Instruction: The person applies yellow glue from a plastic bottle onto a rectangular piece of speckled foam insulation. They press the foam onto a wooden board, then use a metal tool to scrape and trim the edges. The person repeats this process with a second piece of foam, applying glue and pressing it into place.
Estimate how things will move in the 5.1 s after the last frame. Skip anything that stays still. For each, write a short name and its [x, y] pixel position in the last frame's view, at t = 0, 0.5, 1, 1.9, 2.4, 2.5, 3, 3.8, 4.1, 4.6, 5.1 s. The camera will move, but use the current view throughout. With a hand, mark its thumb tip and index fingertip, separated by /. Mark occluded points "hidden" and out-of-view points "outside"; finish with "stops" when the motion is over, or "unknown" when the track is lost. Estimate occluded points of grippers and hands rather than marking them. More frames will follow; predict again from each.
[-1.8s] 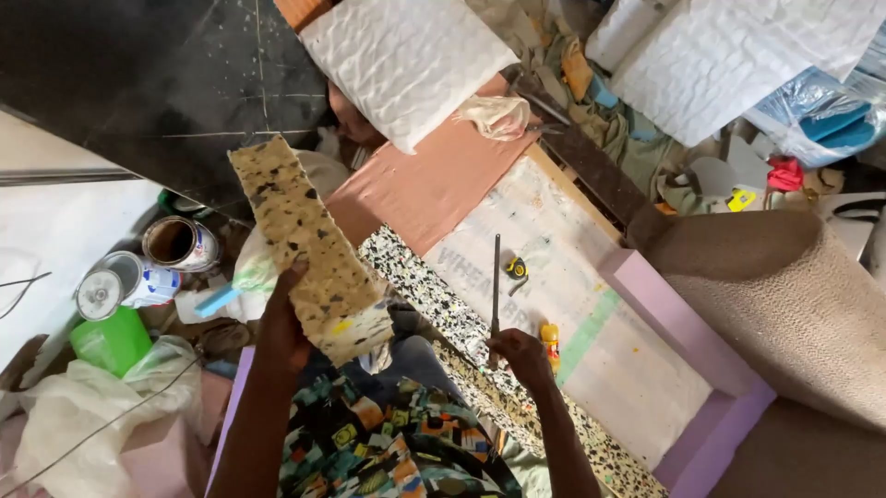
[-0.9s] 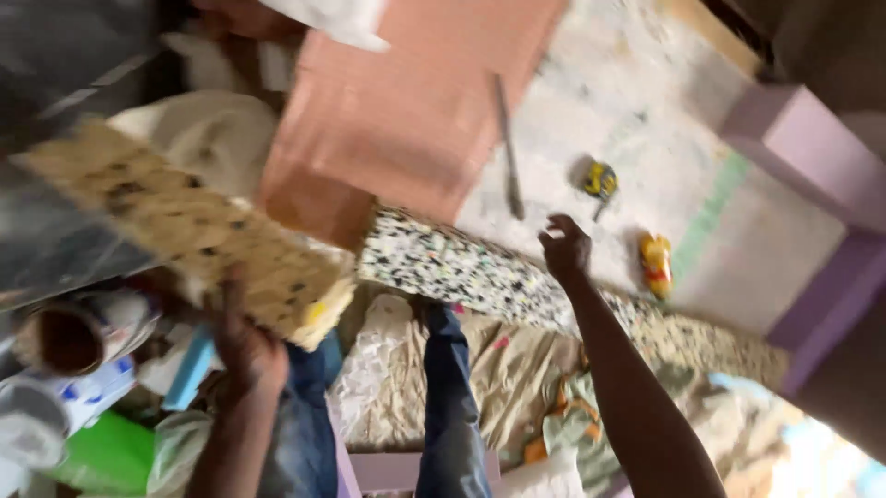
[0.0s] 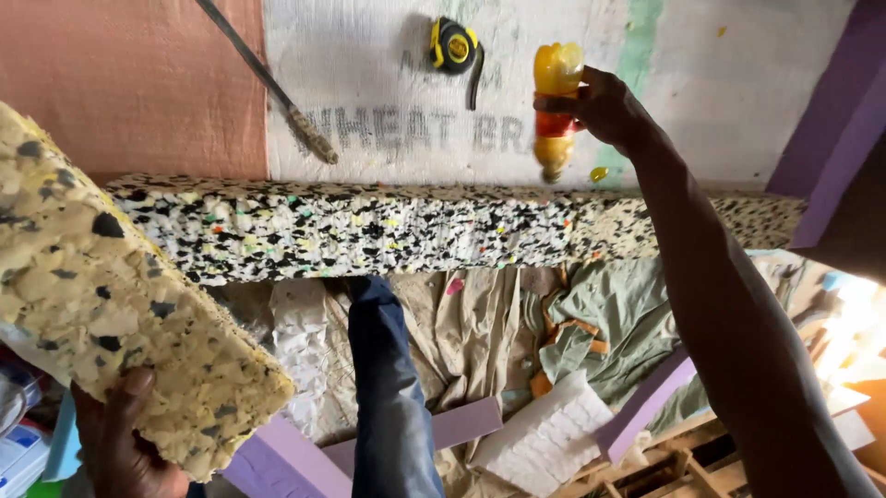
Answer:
short speckled foam block: [118, 297] outside outside [147, 318] [128, 294] [125, 293] [133, 298] outside outside outside outside
yellow plastic glue bottle: [556, 111] [258, 165] outside outside outside outside [50, 287] [18, 316] outside [128, 385] outside
left hand: [146, 381]/[84, 317] outside/[2, 394] outside [91, 382]/[131, 357] [95, 379]/[131, 354] [99, 373]/[133, 348] [98, 377]/[129, 349] outside outside outside outside
right hand: [538, 104]/[546, 91] [220, 154]/[251, 139] outside outside outside outside/[25, 295] [22, 285]/[63, 232] outside/[18, 255] outside/[5, 279] [103, 357]/[135, 340] outside

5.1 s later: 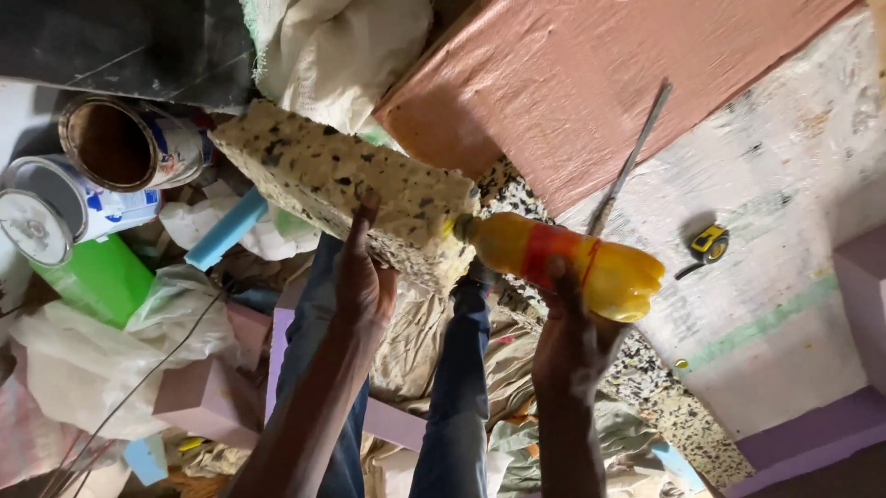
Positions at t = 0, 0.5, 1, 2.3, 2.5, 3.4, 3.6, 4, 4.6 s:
short speckled foam block: [346, 191] [344, 170] [355, 173] [366, 82] [377, 93] [267, 108] [272, 106] [260, 103] [272, 108]
yellow plastic glue bottle: [558, 261] [553, 289] [600, 263] [654, 296] [651, 302] [422, 146] [432, 134] [428, 143] [459, 104]
left hand: [373, 200]/[370, 186] [369, 180]/[373, 180] [384, 177]/[382, 186] [434, 111]/[345, 126] [437, 113]/[355, 132] [313, 119]/[288, 134] [295, 119]/[277, 129] [284, 147]/[262, 117] [311, 219]/[285, 140]
right hand: [552, 270]/[587, 250] [542, 290]/[605, 269] [607, 266]/[640, 255] [685, 283]/[665, 282] [683, 286]/[665, 282] [413, 159]/[419, 116] [425, 146]/[432, 107] [421, 154]/[429, 118] [444, 123]/[458, 80]

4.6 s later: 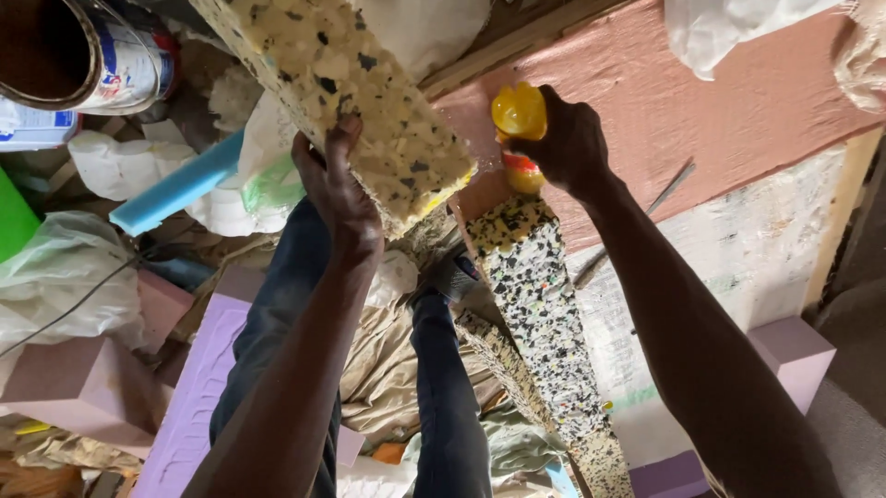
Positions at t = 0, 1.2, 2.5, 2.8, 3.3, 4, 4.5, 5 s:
short speckled foam block: [336, 86] [352, 92] [462, 88] [382, 73] [384, 83] [360, 85] [388, 91] [383, 86]
yellow plastic glue bottle: [521, 136] [527, 144] [648, 331] [611, 329] [680, 193] [500, 137] [541, 160] [533, 162]
left hand: [353, 237]/[332, 125] [375, 117]/[337, 122] [501, 140]/[430, 110] [366, 127]/[372, 121] [377, 134]/[375, 128] [350, 104]/[321, 73] [383, 117]/[365, 90] [399, 109]/[356, 96]
right hand: [495, 148]/[521, 107] [498, 159]/[534, 111] [593, 291]/[614, 281] [614, 319]/[635, 326] [623, 211]/[691, 166] [473, 157]/[506, 112] [511, 181]/[538, 136] [515, 171]/[547, 136]

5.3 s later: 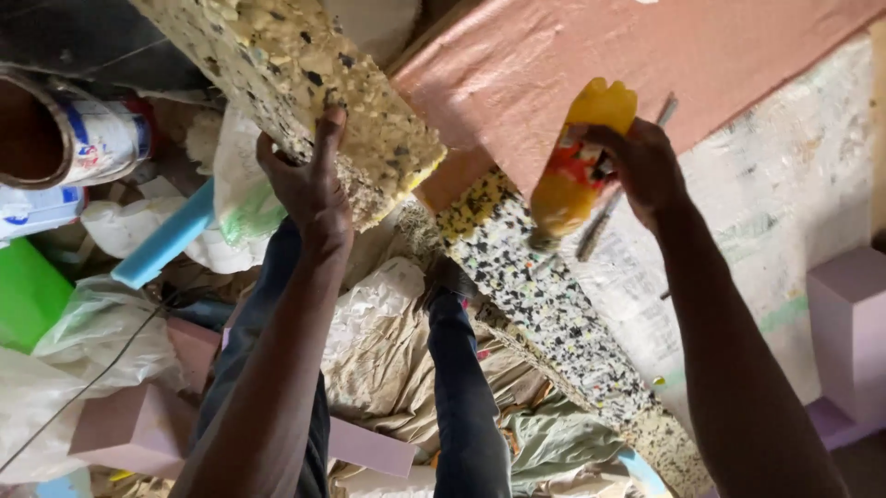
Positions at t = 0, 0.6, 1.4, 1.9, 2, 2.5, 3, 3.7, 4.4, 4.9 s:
short speckled foam block: [298, 86] [350, 74] [402, 116] [414, 133] [411, 118] [388, 114] [357, 76] [371, 58] [413, 103] [419, 90]
yellow plastic glue bottle: [579, 163] [638, 313] stops
left hand: [333, 109]/[270, 129] [425, 127]/[323, 125] [476, 140]/[350, 115] [411, 142]/[511, 125] [433, 150]/[524, 148] [429, 162]/[504, 159] [448, 153]/[505, 145] [455, 169]/[506, 143] [386, 241]/[364, 222] [449, 171]/[451, 156]
right hand: [574, 124]/[584, 133] [638, 290]/[671, 297] [463, 261]/[542, 207] [462, 245]/[539, 204] [469, 244]/[539, 208] [471, 246]/[535, 207] [437, 256]/[537, 192] [456, 243]/[535, 173] [421, 210]/[439, 125] [472, 245]/[477, 250]

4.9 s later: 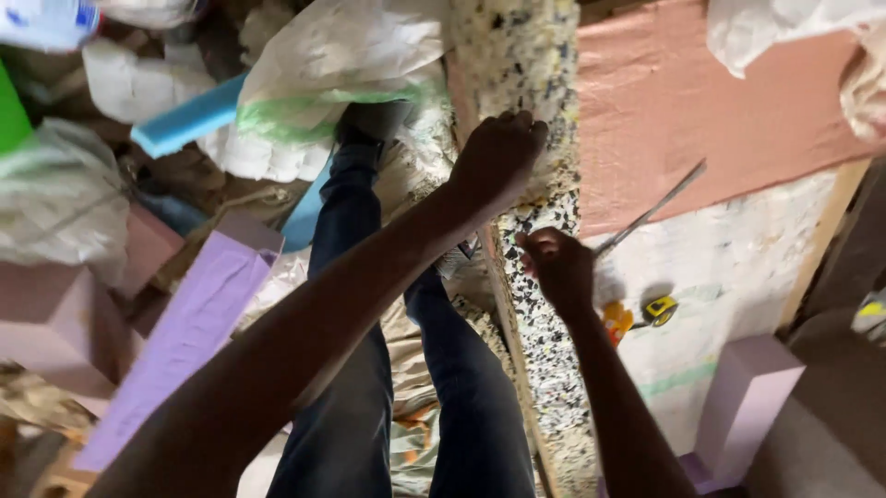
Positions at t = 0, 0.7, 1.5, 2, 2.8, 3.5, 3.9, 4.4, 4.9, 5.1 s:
short speckled foam block: [515, 76] [494, 32] [487, 21] [472, 28] [531, 27] [531, 27] [533, 30] [474, 68] [470, 81] [465, 83]
long thin metal blade: [640, 221] [640, 221] [638, 210] [726, 91] outside outside [794, 19] outside outside outside
left hand: [524, 157]/[531, 144] [524, 153]/[525, 142] [514, 153]/[519, 133] [508, 169]/[516, 154] outside outside outside [513, 2]/[536, 8] [500, 42]/[537, 17] [499, 44]/[532, 22]
right hand: [524, 229]/[525, 236] [527, 207]/[525, 220] [588, 243]/[609, 248] [664, 187]/[645, 185] outside [765, 307]/[737, 239] [680, 126]/[667, 100] [606, 26]/[592, 31] outside/[600, 11] outside

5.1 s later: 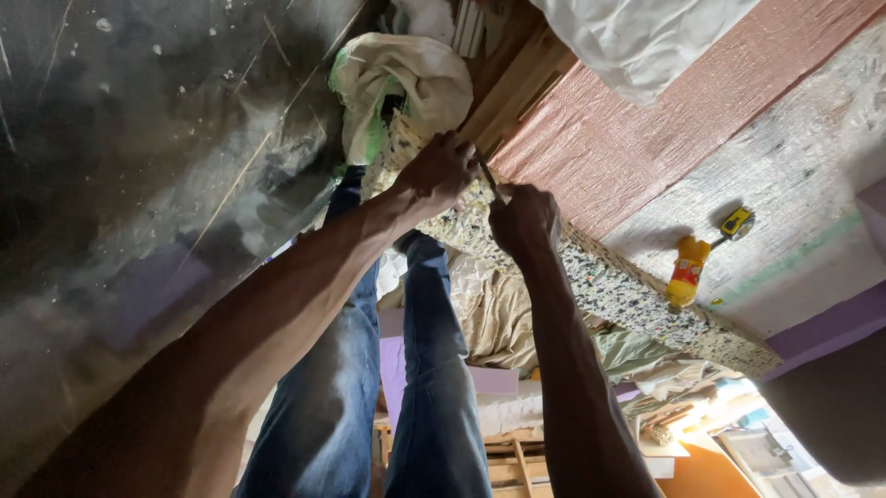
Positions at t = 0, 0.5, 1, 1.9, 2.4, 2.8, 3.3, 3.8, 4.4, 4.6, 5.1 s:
short speckled foam block: [454, 205] [456, 208] [459, 207] [457, 195] [445, 196] [452, 196] [464, 193] [460, 188] [455, 193] stops
long thin metal blade: [490, 180] [490, 207] [491, 210] [485, 193] [484, 191] [489, 204] [493, 218] [489, 193] [486, 213] [488, 196] [492, 208]
left hand: [456, 199]/[468, 171] [461, 183]/[472, 174] [463, 172]/[477, 165] [439, 153]/[372, 177] [457, 193]/[406, 205] [492, 225]/[461, 237] [501, 235]/[483, 243] [495, 246]/[475, 241] [465, 208]/[449, 167] stops
right hand: [493, 210]/[491, 199] [491, 237]/[488, 219] [494, 247]/[491, 227] [489, 221]/[486, 206] [495, 222]/[491, 207] [492, 221]/[489, 208] [496, 233]/[496, 220] [486, 204]/[487, 193] [493, 230]/[494, 219] [490, 206]/[489, 198] [489, 210]/[493, 204]

